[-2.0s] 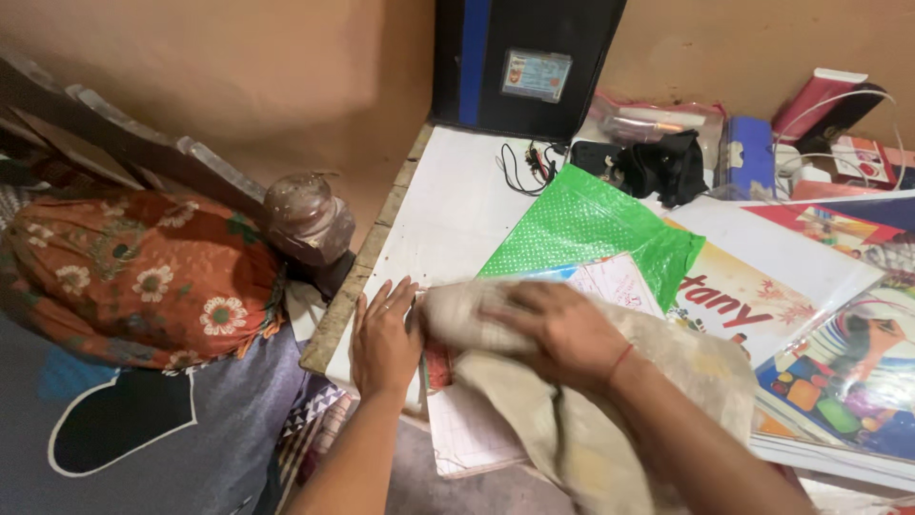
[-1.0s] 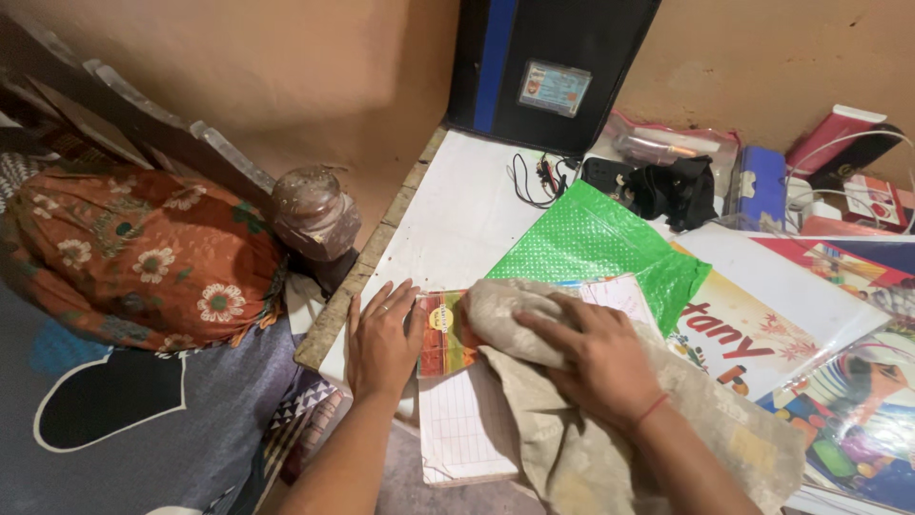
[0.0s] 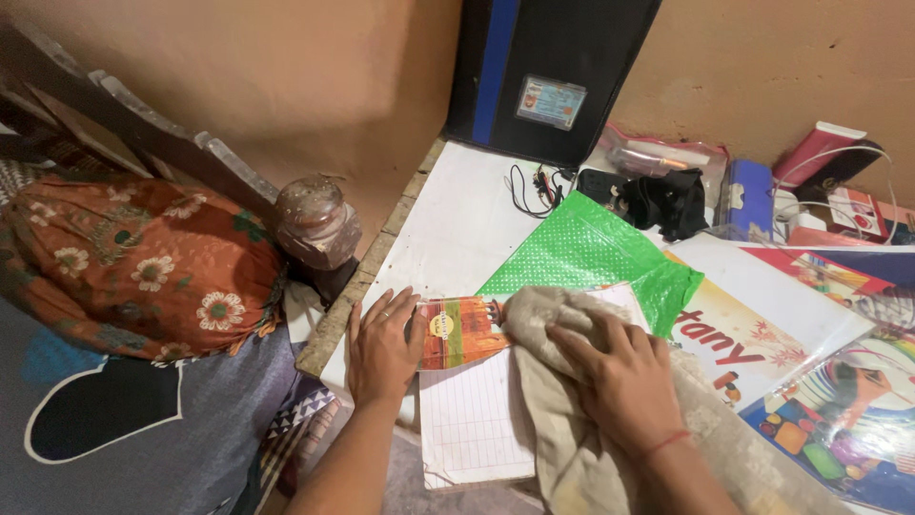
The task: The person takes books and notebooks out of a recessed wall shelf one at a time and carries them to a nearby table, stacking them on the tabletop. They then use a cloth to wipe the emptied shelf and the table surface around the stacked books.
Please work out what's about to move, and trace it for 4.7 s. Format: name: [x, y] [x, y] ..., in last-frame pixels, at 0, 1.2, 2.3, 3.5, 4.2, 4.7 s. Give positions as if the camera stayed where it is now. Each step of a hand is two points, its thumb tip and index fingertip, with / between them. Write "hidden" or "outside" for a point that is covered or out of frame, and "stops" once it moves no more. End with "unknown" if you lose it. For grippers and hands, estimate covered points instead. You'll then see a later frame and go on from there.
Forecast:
beige wiping cloth: [608, 401] [605, 429] [598, 420] [601, 414] [610, 400] [601, 400]
right hand: [583, 369]/[567, 324] [573, 422]/[548, 379] [606, 408]/[571, 353] [587, 366]/[583, 290] [595, 359]/[605, 304] [598, 350]/[599, 302]

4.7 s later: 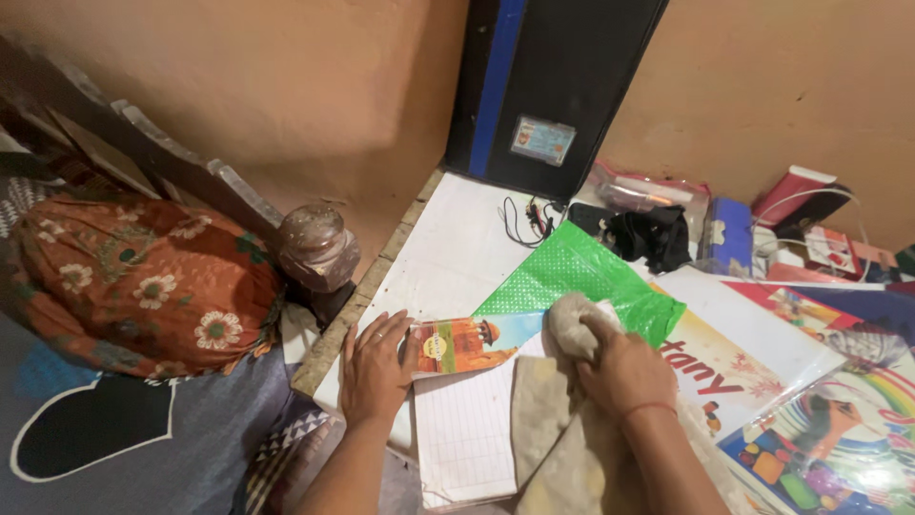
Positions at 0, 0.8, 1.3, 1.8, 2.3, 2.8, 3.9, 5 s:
beige wiping cloth: [583, 415] [583, 410] [580, 421] [580, 394] [577, 417] [582, 452] [587, 484] [564, 504]
left hand: [416, 334]/[408, 322] [417, 333]/[409, 318] [418, 334]/[412, 309] [463, 378]/[436, 309] [452, 390]/[464, 334] [451, 382]/[455, 330] [452, 393]/[458, 332] [451, 389]/[456, 328]
right hand: [582, 366]/[583, 320] [571, 385]/[582, 323] [586, 395]/[593, 339] [593, 367]/[607, 320] [549, 367]/[568, 326] [567, 381]/[583, 341] [578, 410]/[592, 369] [562, 477]/[568, 415]

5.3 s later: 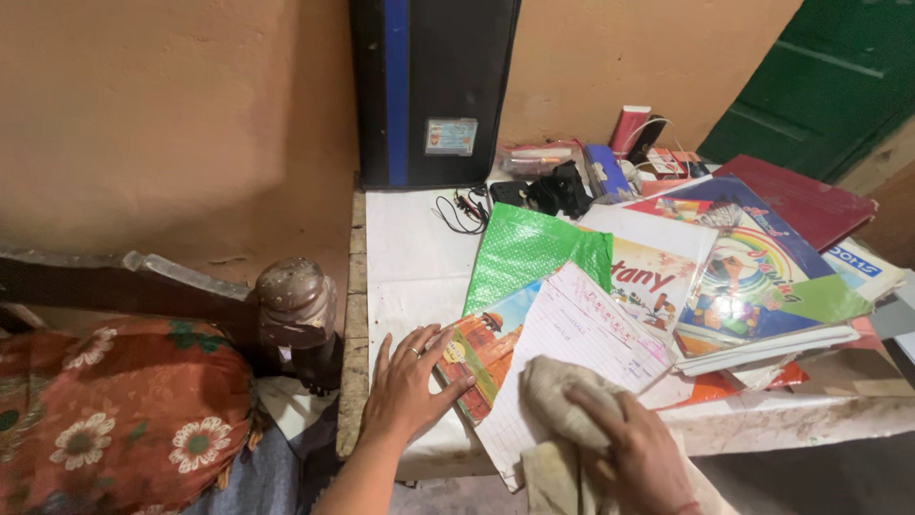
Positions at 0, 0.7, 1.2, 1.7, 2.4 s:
beige wiping cloth: [586, 451] [568, 494] [556, 509] [595, 403] [560, 412]
right hand: [592, 450]/[568, 385] outside/[566, 432] outside/[551, 446] [588, 353]/[588, 288] [515, 349]/[503, 309]

